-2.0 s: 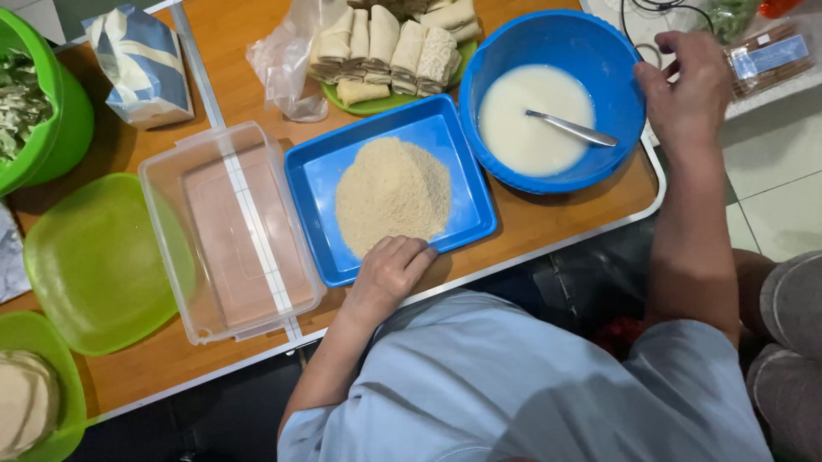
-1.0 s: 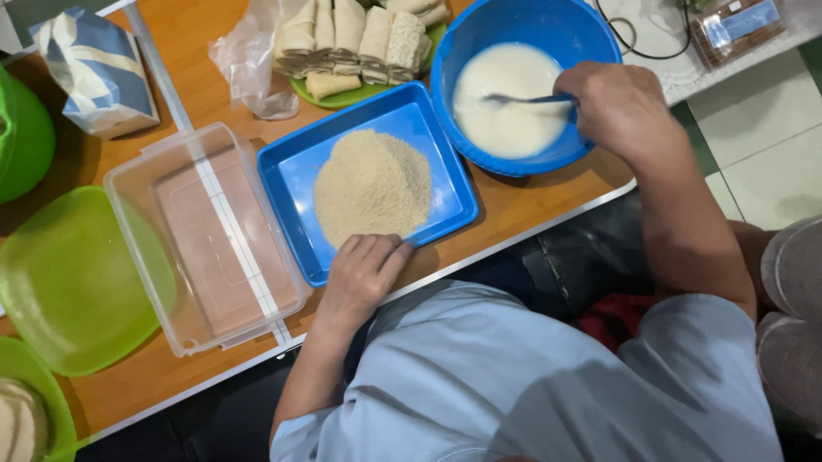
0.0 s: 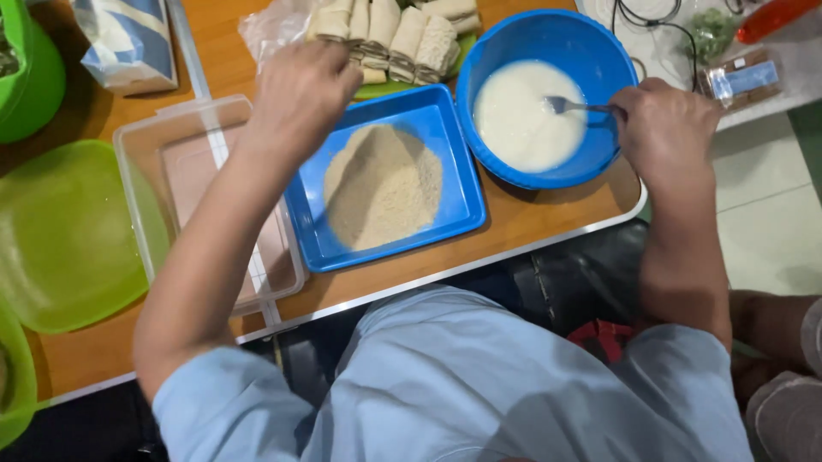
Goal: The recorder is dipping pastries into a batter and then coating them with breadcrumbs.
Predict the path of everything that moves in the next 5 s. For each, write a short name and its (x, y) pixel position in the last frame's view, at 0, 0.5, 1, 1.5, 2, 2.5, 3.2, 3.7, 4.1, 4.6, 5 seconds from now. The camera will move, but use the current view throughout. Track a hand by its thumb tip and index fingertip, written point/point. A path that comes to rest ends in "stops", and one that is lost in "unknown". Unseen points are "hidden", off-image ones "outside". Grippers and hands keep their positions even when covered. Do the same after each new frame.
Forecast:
metal fork: (584, 107) (576, 111) (579, 99) (582, 92) (583, 88) (586, 87) stops
rolled pastry: (437, 44) (437, 44) (437, 44) (451, 36) (444, 24) (434, 19) outside (484, 0) outside outside outside
left hand: (343, 84)/(341, 84) (418, 42)/(409, 3) (445, 48)/(435, 12) (442, 38)/outside (443, 38)/outside (435, 37)/outside outside outside outside outside outside

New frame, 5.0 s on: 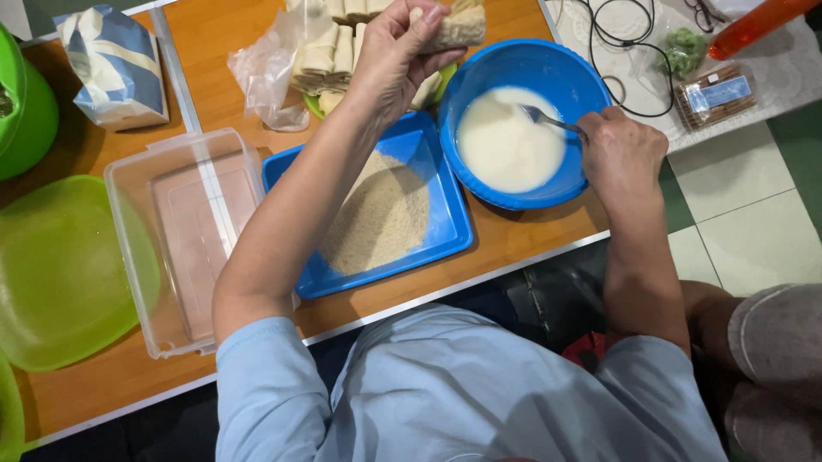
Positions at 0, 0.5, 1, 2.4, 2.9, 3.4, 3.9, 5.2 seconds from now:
metal fork: (556, 122) (557, 122) (548, 122) (531, 127) (523, 133) stops
rolled pastry: (451, 27) (464, 38) (464, 44) (459, 36) (458, 44) (457, 58) (460, 52) (445, 40)
left hand: (429, 14)/(442, 11) (452, 28)/(454, 29) (453, 20)/(455, 18) (459, 29)/(462, 19) (458, 34)/(460, 23) (459, 45)/(461, 40) (450, 28)/(464, 29) (433, 27)/(450, 17)
right hand: (584, 130)/(588, 135) (583, 128)/(585, 131) (572, 130)/(570, 129) (558, 135)/(556, 133) (551, 140)/(549, 137) (555, 140)/(554, 137) (555, 143)/(557, 139) (562, 143)/(561, 140)

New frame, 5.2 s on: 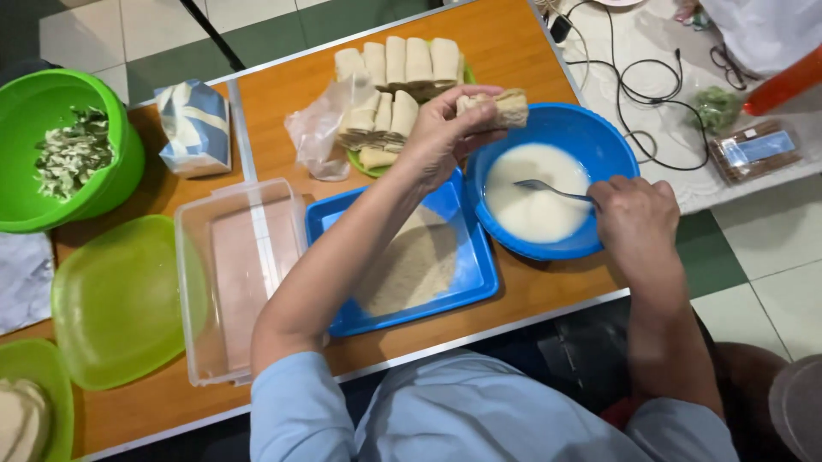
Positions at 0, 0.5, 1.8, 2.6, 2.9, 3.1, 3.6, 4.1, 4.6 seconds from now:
metal fork: (561, 193) (574, 191) (564, 189) (564, 190) (563, 191) (564, 191) (596, 178) stops
rolled pastry: (495, 110) (549, 104) (561, 108) (535, 117) (530, 132) (528, 138) (586, 180) (557, 200) (555, 202)
left hand: (485, 100)/(500, 91) (516, 119)/(515, 94) (515, 113)/(520, 101) (515, 116)/(522, 88) (520, 131)/(528, 104) (519, 141)/(528, 112) (530, 187)/(540, 171) (528, 194)/(534, 195) (522, 161)/(537, 157)
right hand: (600, 202)/(599, 199) (611, 200)/(608, 198) (603, 198)/(599, 200) (601, 200)/(597, 198) (601, 201)/(597, 198) (602, 202)/(596, 198) (624, 191)/(620, 189) stops

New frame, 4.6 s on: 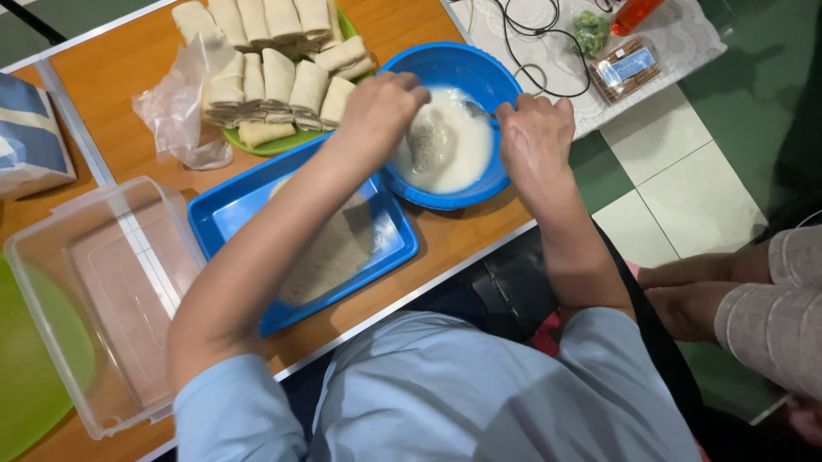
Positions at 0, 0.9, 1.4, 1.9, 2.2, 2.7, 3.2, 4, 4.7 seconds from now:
metal fork: (483, 113) (486, 142) (457, 134) (472, 131) (463, 138) (460, 126) (437, 135) (502, 109) (491, 125)
rolled pastry: (425, 144) (425, 144) (425, 144) (425, 144) (425, 144) (425, 144) (412, 148) (447, 126) (449, 128)
left hand: (404, 109)/(418, 103) (398, 233)/(400, 199) (401, 137)/(407, 108) (401, 95)/(404, 94) stops
right hand: (509, 121)/(505, 119) (508, 136)/(511, 139) (481, 133)/(491, 135) (501, 124)/(504, 125) (483, 131)/(485, 131) (489, 123)/(493, 122) (467, 129)/(471, 133) (536, 109)/(541, 117) (519, 120)/(522, 127)

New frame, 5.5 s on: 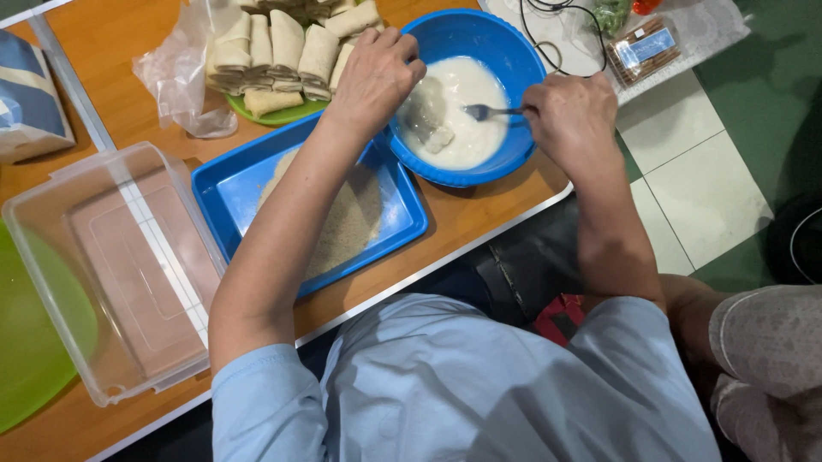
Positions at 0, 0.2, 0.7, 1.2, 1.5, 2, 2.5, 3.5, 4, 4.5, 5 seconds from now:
metal fork: (500, 112) (485, 124) (468, 134) (474, 148) (476, 149) (479, 149) (480, 152) (481, 124) (478, 133) stops
rolled pastry: (432, 118) (432, 118) (426, 143) (434, 152) stops
left hand: (407, 73)/(411, 73) (405, 72)/(411, 70) (423, 126)/(441, 106) (421, 118)/(419, 122) (421, 133)/(428, 132) (429, 149)/(441, 135) (427, 143)/(442, 132) (436, 141)/(445, 129) stops
right hand: (525, 107)/(529, 106) (505, 120)/(507, 118) (493, 134)/(492, 133) (496, 148)/(498, 146) (498, 150)/(500, 145) (507, 150)/(506, 144) (505, 153)/(502, 146) (510, 118)/(503, 115) (498, 136)/(497, 128) stops

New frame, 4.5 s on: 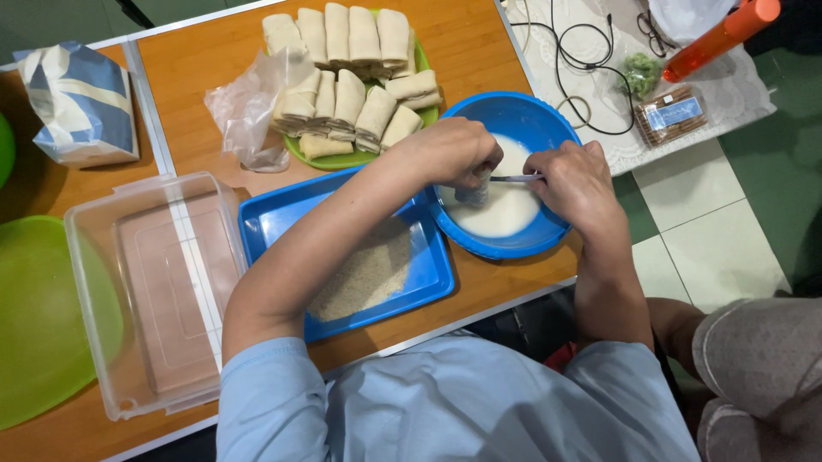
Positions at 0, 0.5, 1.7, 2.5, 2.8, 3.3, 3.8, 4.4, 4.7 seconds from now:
metal fork: (512, 178) (512, 178) (516, 180) (525, 177) (529, 177) stops
rolled pastry: (473, 190) (473, 190) (486, 175) (488, 170) (492, 169) (493, 167) (449, 166) (356, 258) (357, 260)
left hand: (471, 182)/(481, 170) (473, 182)/(478, 170) (484, 170)/(496, 154) (484, 159)/(484, 150) (489, 161)/(489, 143) (490, 163)/(490, 143) (441, 161)/(434, 147) (350, 263)/(340, 247) (349, 262)/(338, 249)
right hand: (530, 185)/(531, 177) (534, 182)/(531, 178) (528, 181)/(530, 165) (539, 173)/(543, 149) (546, 173)/(549, 148) (549, 174)/(553, 150) (492, 260)/(478, 246) (410, 260)/(399, 242) (406, 269)/(371, 229)

